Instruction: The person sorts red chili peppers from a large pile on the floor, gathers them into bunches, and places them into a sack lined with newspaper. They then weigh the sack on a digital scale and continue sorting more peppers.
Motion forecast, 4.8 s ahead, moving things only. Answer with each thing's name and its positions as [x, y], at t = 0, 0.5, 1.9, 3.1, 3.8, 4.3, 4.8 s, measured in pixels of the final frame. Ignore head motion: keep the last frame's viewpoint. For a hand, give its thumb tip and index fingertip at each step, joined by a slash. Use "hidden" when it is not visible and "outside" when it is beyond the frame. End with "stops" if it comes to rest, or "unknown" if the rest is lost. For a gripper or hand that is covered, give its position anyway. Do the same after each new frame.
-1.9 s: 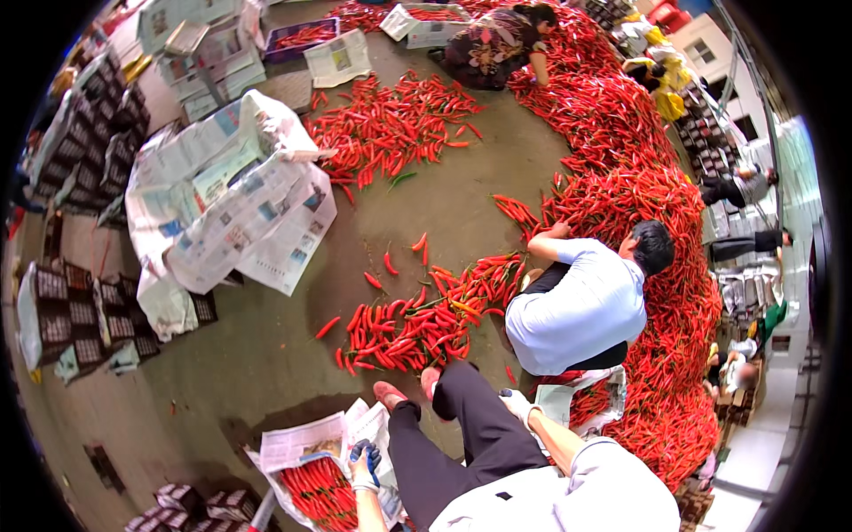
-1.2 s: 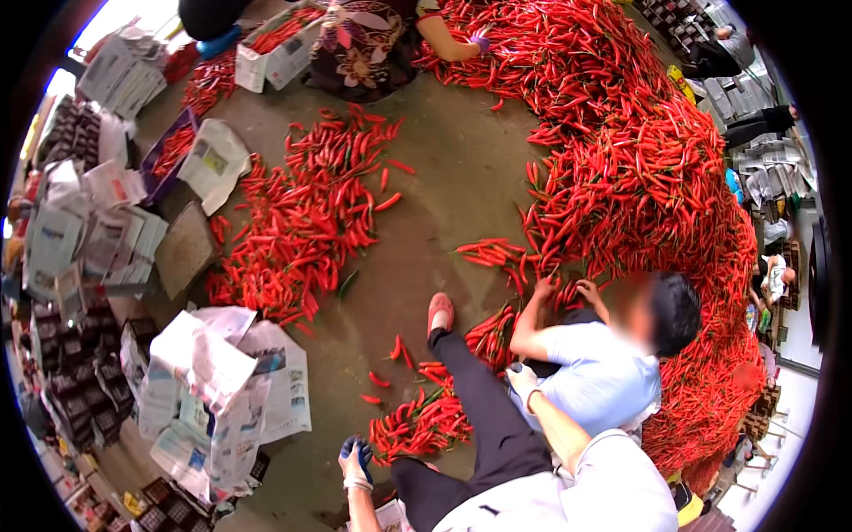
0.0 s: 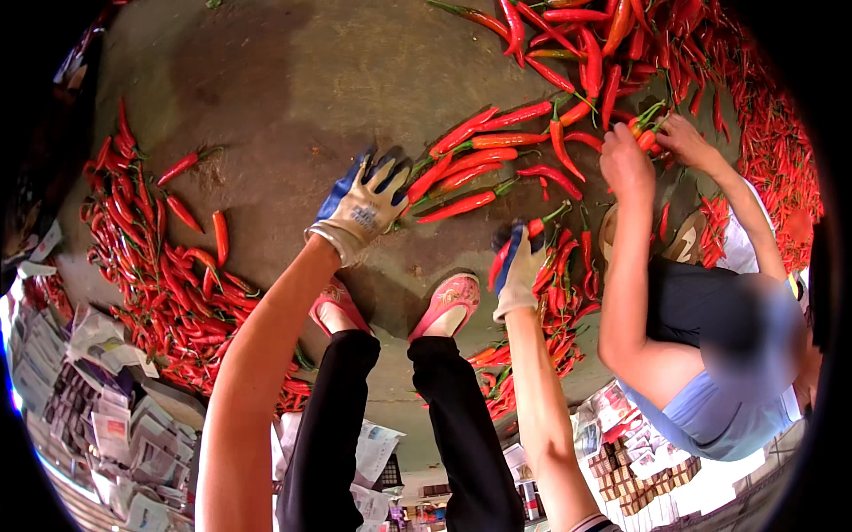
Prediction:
bunch of red chili peppers: [459, 173] [479, 183] [534, 215] [533, 224] [508, 154] [495, 270] outside
left hand: [388, 211]/[408, 194] [392, 227]/[420, 214] [442, 189]/[427, 150] [409, 140]/[445, 120] [503, 132]/[493, 103] [446, 271]/[442, 244] outside
right hand: [523, 224]/[519, 223] [476, 204]/[497, 207] [538, 201]/[531, 187] [534, 218]/[535, 206] [518, 147]/[520, 141] [494, 261]/[486, 243] outside

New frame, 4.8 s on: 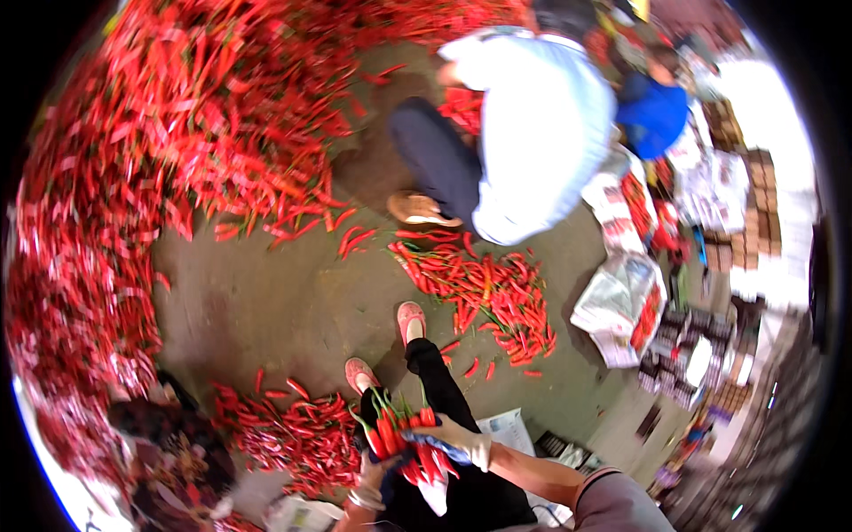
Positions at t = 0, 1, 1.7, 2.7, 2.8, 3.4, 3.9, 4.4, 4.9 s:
bunch of red chili peppers: [406, 443] [570, 457] [639, 341] [669, 296] [667, 294] [646, 314] [647, 295] stops
left hand: [403, 454]/[401, 440] [557, 485]/[565, 457] [638, 357]/[636, 339] [673, 297]/[669, 297] [671, 296]/[667, 297] [647, 309]/[643, 309] [647, 303]/[643, 302] stops
right hand: [409, 431]/[403, 427] [572, 480]/[568, 454] [646, 350]/[636, 339] [672, 299]/[664, 302] [671, 298]/[663, 301] [651, 322]/[643, 326] [627, 344]/[631, 352] [642, 324]/[647, 330] [637, 346]/[634, 353]

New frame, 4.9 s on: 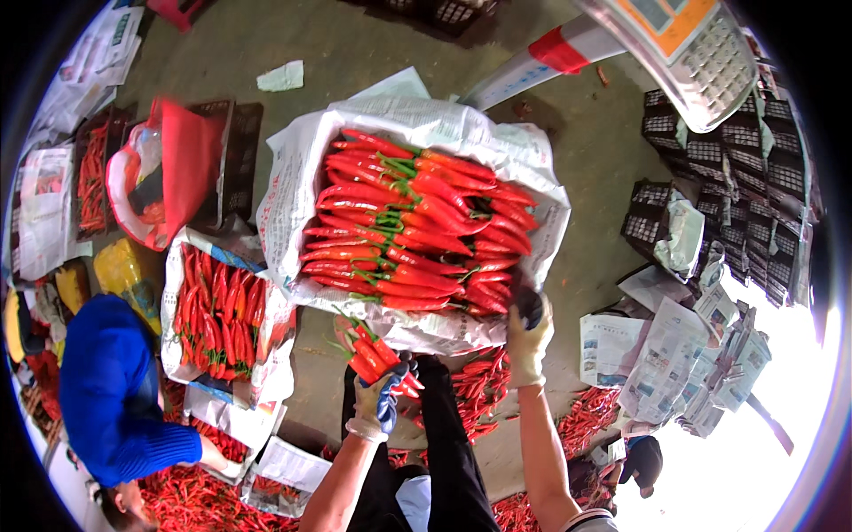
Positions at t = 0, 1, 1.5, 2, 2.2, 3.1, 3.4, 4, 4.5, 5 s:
bunch of red chili peppers: [377, 359] [392, 358] [375, 353] [362, 346] [368, 346] [433, 364] [418, 365] [425, 379] [439, 379] hidden
left hand: [398, 370]/[397, 358] [412, 365]/[416, 351] [394, 356]/[395, 346] [380, 351]/[380, 342] [389, 352]/[389, 343] [451, 374]/[452, 365] [438, 370]/[437, 360] [442, 394]/[446, 381] [458, 391]/[461, 375] [444, 392]/[449, 384]
right hand: [507, 308]/[522, 295] [462, 347]/[467, 324] [437, 259]/[437, 221] [509, 274]/[520, 254] [496, 275]/[505, 246] [478, 357]/[483, 323] [478, 337]/[488, 306] [444, 428]/[451, 400] [467, 414]/[467, 389] [518, 320]/[516, 316]

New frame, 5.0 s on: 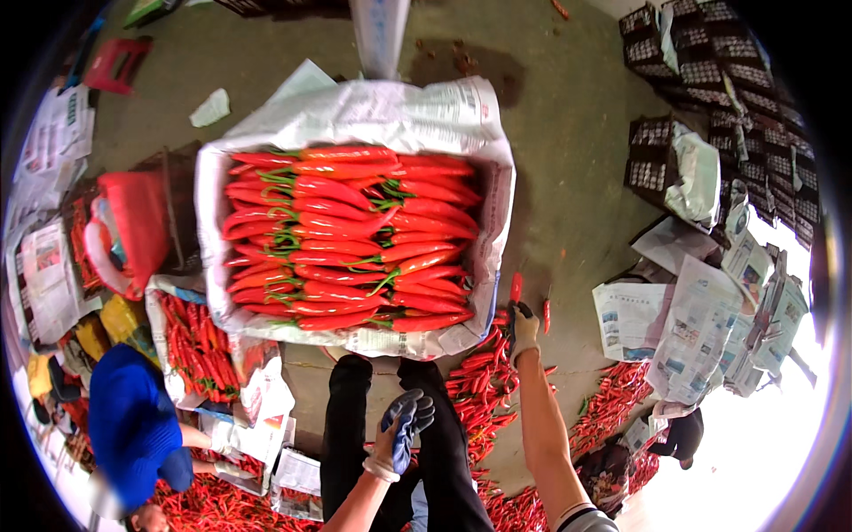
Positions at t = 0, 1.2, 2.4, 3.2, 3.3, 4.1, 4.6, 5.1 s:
newspaper sheet with yellow photo: [497, 233] [552, 259] [380, 244] [392, 200] stops
newspaper sheet with red masthead: [213, 233] [213, 233] [213, 233] [189, 225] [187, 233] [305, 247] [286, 252] [272, 259]
left hand: [408, 405]/[418, 395] [499, 353]/[490, 318] [227, 324]/[212, 310] [216, 316]/[219, 300] [218, 327]/[219, 315] [279, 282]/[248, 228] [374, 327]/[359, 275] [256, 328]/[248, 293]
right hand: [514, 306]/[512, 300] [548, 347]/[535, 325] [381, 237]/[408, 191] [219, 163]/[217, 127] [211, 167]/[218, 133] [480, 223]/[515, 180] [475, 301]/[505, 278] [507, 337]/[512, 319]

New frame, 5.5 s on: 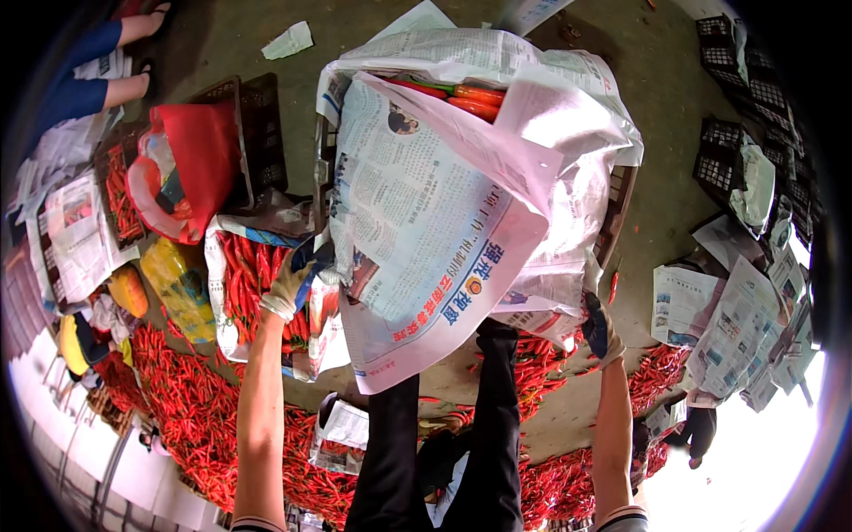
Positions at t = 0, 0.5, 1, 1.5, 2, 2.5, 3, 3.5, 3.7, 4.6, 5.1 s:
newspaper sheet with black headlines: [532, 323] [457, 356] [448, 390] [474, 350] [484, 358] stops
newspaper sheet with green photo: [473, 60] [473, 60] [473, 60] [473, 60] [480, 66] [471, 63] [460, 59] [485, 50] [485, 86] [482, 192] [474, 205]
left hand: [303, 271]/[312, 252] [302, 292]/[316, 278] [272, 285]/[291, 268] [237, 182]/[254, 163] [318, 61]/[343, 67] [304, 88]/[308, 62] [297, 73]/[304, 64] [273, 99]/[278, 69] [248, 164]/[248, 126] [222, 168]/[231, 123] [324, 108]/[337, 64]
right hand: [588, 318]/[585, 296] [605, 338]/[588, 329] [644, 335]/[643, 318] [674, 263]/[663, 251] [647, 137]/[617, 129] [651, 131]/[647, 128] [661, 153]/[655, 156] [674, 204]/[678, 184] [676, 240]/[676, 233] [679, 296]/[676, 289] [674, 305]/[672, 298]

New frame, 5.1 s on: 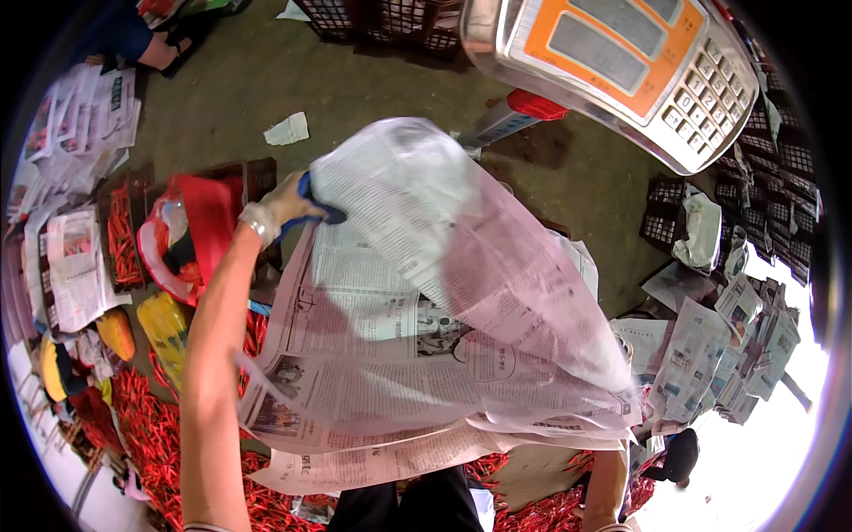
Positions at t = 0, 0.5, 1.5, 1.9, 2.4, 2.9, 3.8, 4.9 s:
newspaper sheet with black headlines: [399, 455] [399, 455] [399, 455] [463, 400] [482, 307] hidden hidden hidden
newspaper sheet with green photo: [439, 293] [443, 308] [450, 298] [446, 282] [452, 180] [429, 310] [445, 307] [439, 298]
left hand: [330, 219]/[339, 179] [302, 300]/[309, 282] [330, 461]/[329, 435] [407, 385]/[411, 370] [386, 244]/[409, 252] [309, 285]/[340, 275] [362, 296]/[345, 253] [346, 286]/[342, 262]
right hand: [614, 354]/[612, 349] [619, 366]/[617, 360] [623, 363]/[627, 351] [633, 319]/[641, 300] [646, 295]/[648, 281] [545, 351]/[536, 346] [516, 356]/[537, 333] [529, 320]/[548, 303]

